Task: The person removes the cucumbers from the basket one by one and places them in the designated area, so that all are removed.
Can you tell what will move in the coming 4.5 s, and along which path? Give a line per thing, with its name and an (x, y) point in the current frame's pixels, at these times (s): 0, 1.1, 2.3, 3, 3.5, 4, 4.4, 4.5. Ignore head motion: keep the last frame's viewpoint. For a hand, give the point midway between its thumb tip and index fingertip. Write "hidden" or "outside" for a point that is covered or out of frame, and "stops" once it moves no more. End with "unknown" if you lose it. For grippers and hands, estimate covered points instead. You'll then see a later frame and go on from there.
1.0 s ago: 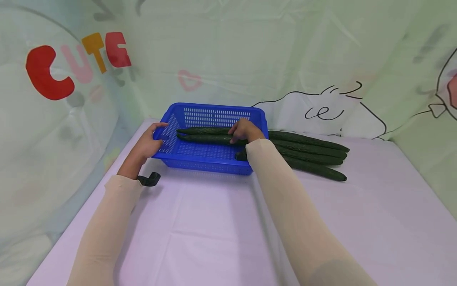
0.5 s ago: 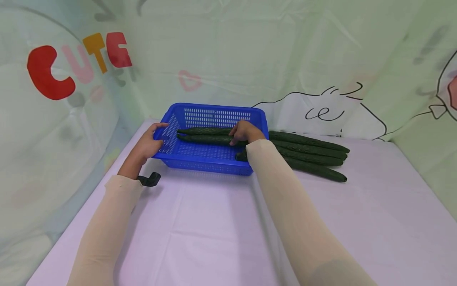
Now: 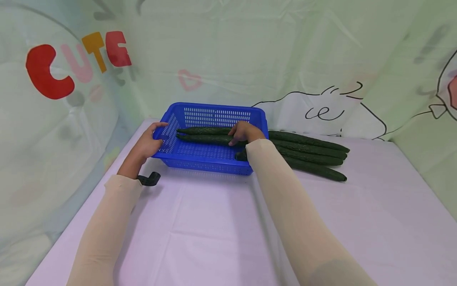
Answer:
long dark green cucumber: (213, 139) (212, 142) (211, 138) (212, 132) (213, 129) (214, 128) (223, 135) (228, 138)
right hand: (240, 140) (240, 140) (233, 136) (231, 130) (233, 127) (242, 126) (256, 132) (262, 136)

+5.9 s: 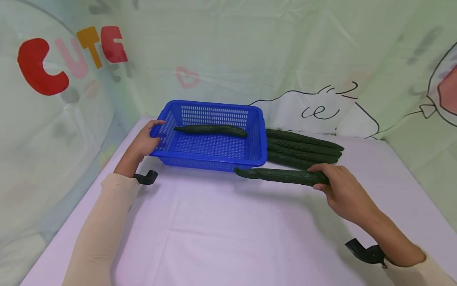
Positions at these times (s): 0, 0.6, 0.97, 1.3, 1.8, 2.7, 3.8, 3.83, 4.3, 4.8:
long dark green cucumber: (285, 176) (297, 180) (301, 174) (298, 172) (297, 168) (298, 168) (297, 169) (298, 169) (299, 169) (299, 172)
right hand: (322, 179) (335, 183) (336, 179) (331, 176) (324, 171) stops

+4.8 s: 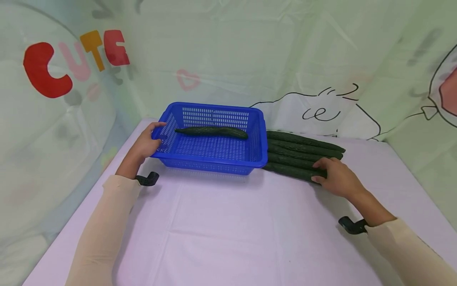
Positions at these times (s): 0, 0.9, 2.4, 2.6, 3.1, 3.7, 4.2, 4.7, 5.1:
right hand: (324, 173) (280, 134) (243, 133) (244, 136) (243, 137) (242, 131) (233, 131) (233, 137) (235, 136)

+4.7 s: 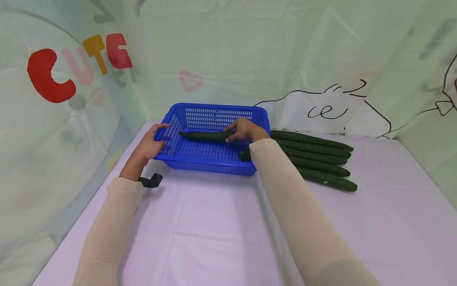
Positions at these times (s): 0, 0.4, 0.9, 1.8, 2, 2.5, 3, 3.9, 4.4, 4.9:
long dark green cucumber: (216, 137) (217, 137) (218, 135) (210, 124) (210, 123) (214, 110) (217, 114) (227, 130) (242, 144) (268, 161)
right hand: (236, 137) (238, 136) (239, 132) (235, 123) (236, 120) (240, 112) (247, 113) (261, 130) (278, 145) (306, 165)

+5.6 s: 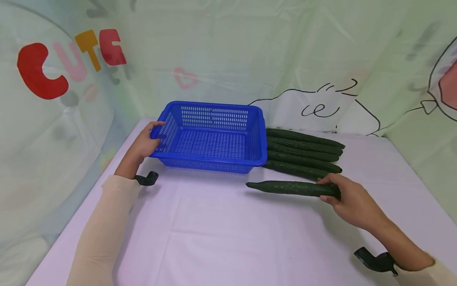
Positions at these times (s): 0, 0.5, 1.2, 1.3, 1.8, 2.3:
long dark green cucumber: (295, 188) (298, 185) (295, 176) stops
right hand: (329, 191) (332, 189) (326, 180) stops

